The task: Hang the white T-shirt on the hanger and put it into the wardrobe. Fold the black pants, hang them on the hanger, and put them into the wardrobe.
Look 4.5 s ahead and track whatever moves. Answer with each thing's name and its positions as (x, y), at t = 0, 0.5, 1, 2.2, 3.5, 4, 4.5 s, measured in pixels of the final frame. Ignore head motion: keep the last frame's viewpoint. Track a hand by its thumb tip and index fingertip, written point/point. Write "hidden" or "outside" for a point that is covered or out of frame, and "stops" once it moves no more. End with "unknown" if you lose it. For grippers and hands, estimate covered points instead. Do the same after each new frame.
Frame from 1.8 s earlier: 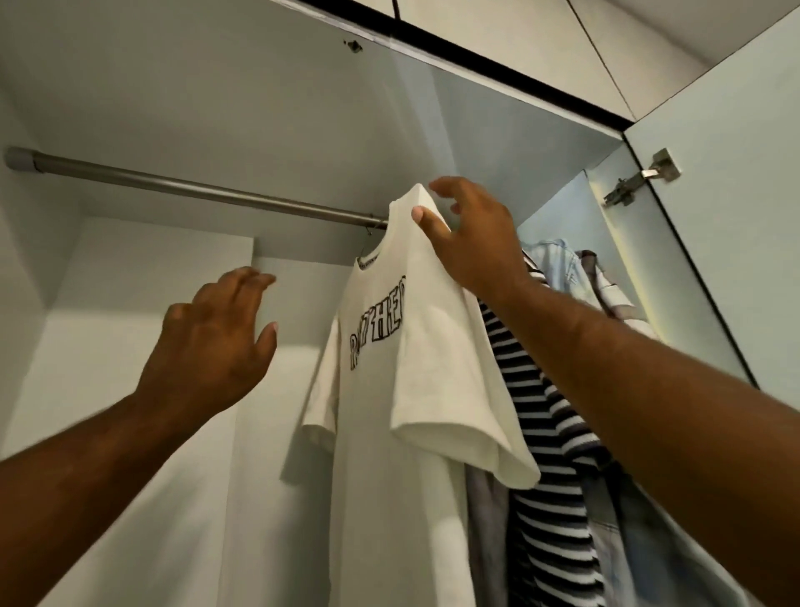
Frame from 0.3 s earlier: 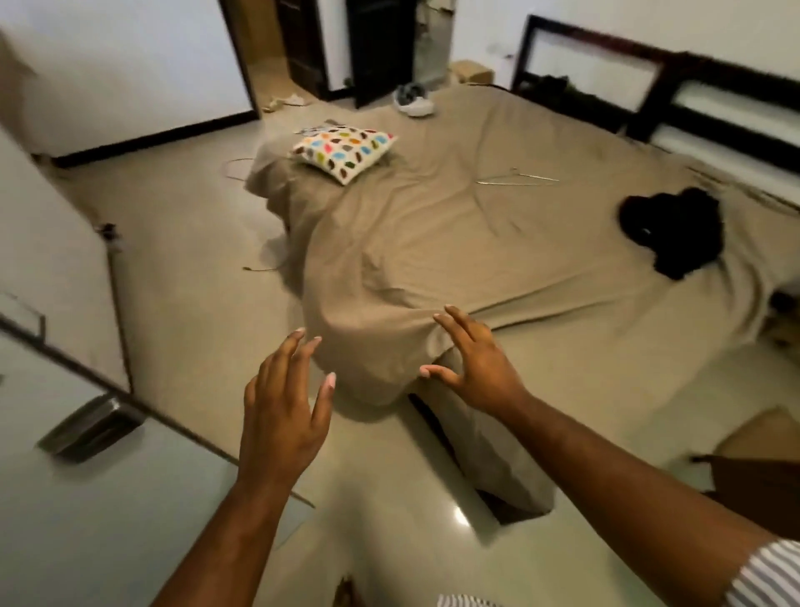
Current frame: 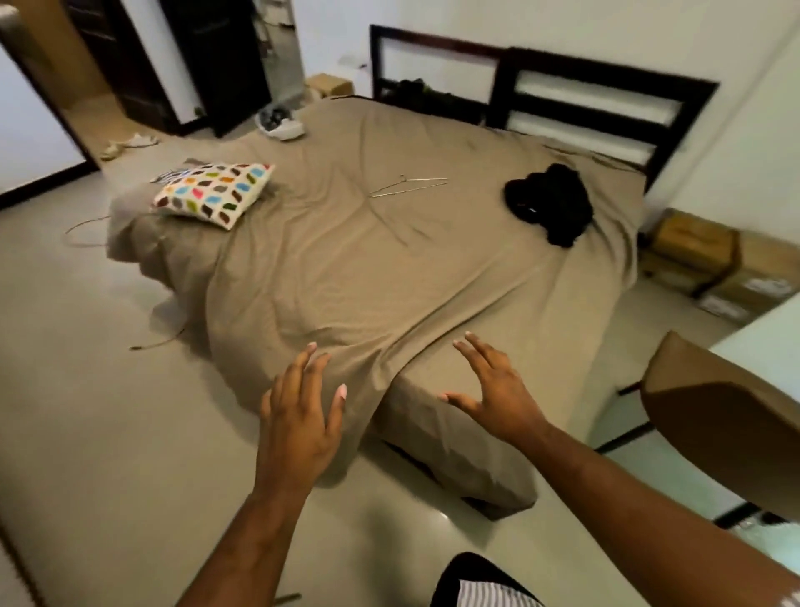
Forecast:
black pants: (552, 203) (552, 203) (552, 203) (552, 203) (460, 238) (477, 230) (445, 258)
left hand: (342, 389)/(330, 358) (395, 274)/(391, 260) (423, 238)/(425, 236) (451, 270)/(446, 252) (420, 231)/(423, 241) (439, 151)/(455, 140) (422, 211)/(419, 222)
right hand: (440, 392)/(456, 339) (461, 296)/(482, 270) (471, 250)/(497, 242) (529, 232)/(538, 226) (389, 284)/(390, 290) (470, 135)/(460, 161) (421, 236)/(419, 217)

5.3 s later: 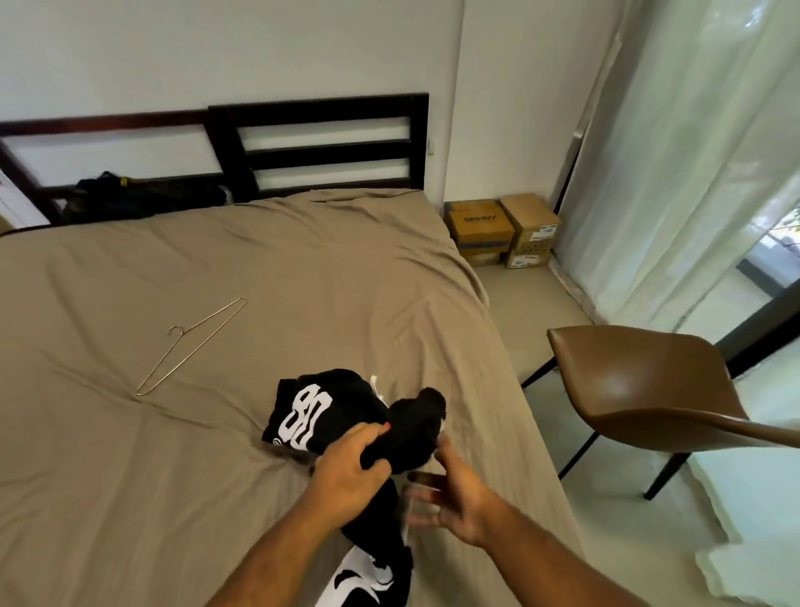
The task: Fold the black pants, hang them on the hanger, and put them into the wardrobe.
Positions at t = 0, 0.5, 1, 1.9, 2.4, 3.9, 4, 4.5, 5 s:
black pants: (369, 432) (376, 497) (303, 432) (223, 278) (267, 301) (309, 327) (305, 330) (278, 345) (276, 291)
left hand: (385, 462)/(393, 436) (409, 455)/(363, 413) (262, 306)/(281, 308) outside outside (30, 129)/(29, 142) (32, 122)/(38, 140) outside outside
right hand: (435, 425)/(410, 448) (367, 468)/(350, 452) (291, 370)/(301, 299) outside outside (372, 78)/(426, 87) (358, 97)/(411, 99) (180, 75)/(171, 90) unknown

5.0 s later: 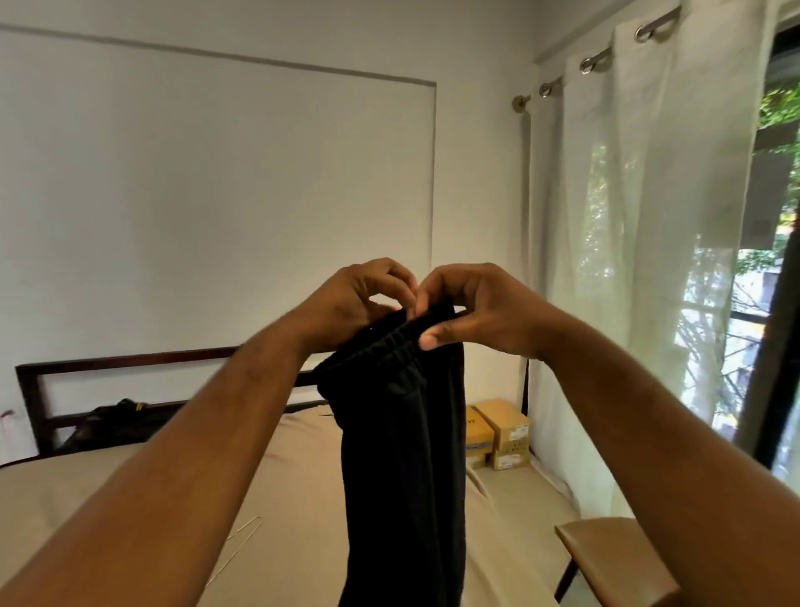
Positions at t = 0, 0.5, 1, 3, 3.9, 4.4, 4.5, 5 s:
black pants: (402, 469) (417, 487) (414, 490) (230, 468) outside outside outside outside
left hand: (401, 318)/(414, 318) (410, 313)/(409, 307) (431, 362)/(427, 326) unknown
right hand: (426, 341)/(423, 314) (418, 345)/(424, 329) (440, 368)/(438, 314) (454, 351)/(439, 340) outside outside outside outside

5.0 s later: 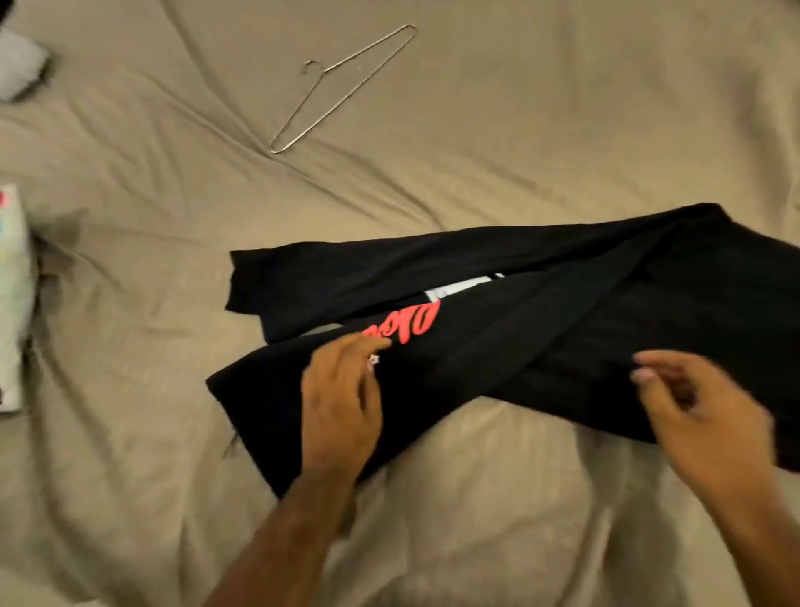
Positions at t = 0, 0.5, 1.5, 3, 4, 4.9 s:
black pants: (575, 319) (504, 320) (522, 260) (482, 341) (497, 339) (479, 334)
left hand: (366, 364)/(379, 342) (288, 279)/(294, 274) (276, 351)/(289, 355) (246, 262)/(241, 241) (306, 221)/(312, 223) (270, 274)/(253, 248)
right hand: (638, 372)/(637, 367) (439, 376)/(460, 397) (433, 261)/(422, 283) (597, 272)/(570, 261) (662, 222)/(659, 224) (579, 286)/(601, 252)

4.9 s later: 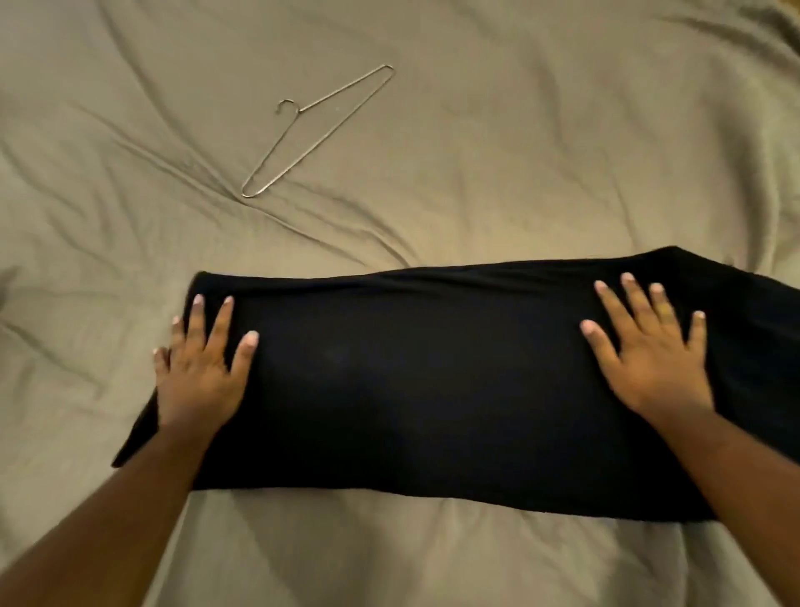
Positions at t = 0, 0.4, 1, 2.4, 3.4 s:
black pants: (500, 382) (500, 382) (500, 382) (500, 382) (454, 366)
metal wire hanger: (312, 126) (312, 126) (308, 127) (172, 414) (71, 458)
left hand: (246, 337)/(224, 307) (223, 341)/(199, 305) (255, 180)/(244, 181) (114, 480)/(149, 442) (39, 475)/(29, 427)
right hand: (592, 330)/(607, 292) (435, 327)/(466, 277) (316, 353)/(372, 279) (217, 428)/(194, 405) (224, 394)/(227, 383)

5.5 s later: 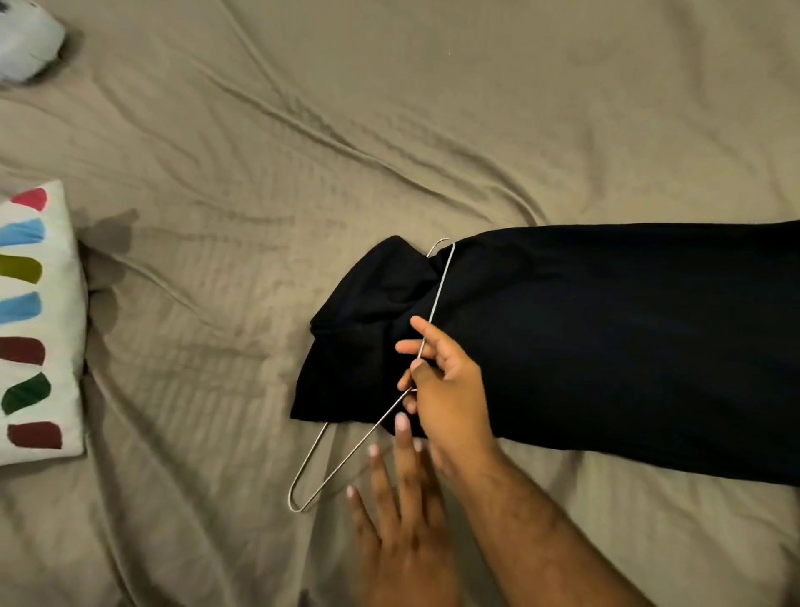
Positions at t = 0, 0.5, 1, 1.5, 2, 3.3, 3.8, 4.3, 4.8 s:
black pants: (581, 338) (585, 340) (571, 353) (587, 351) (654, 357) hidden hidden hidden hidden
metal wire hanger: (388, 375) (411, 361) (506, 356) (772, 387) outside hidden hidden hidden hidden
left hand: (404, 480)/(376, 433) (372, 292)/(331, 298) (282, 287)/(281, 290) (283, 326)/(273, 326) (704, 498)/(664, 408) unknown
right hand: (418, 363)/(411, 317) (424, 362)/(452, 312) (520, 326)/(517, 305) outside outside unknown

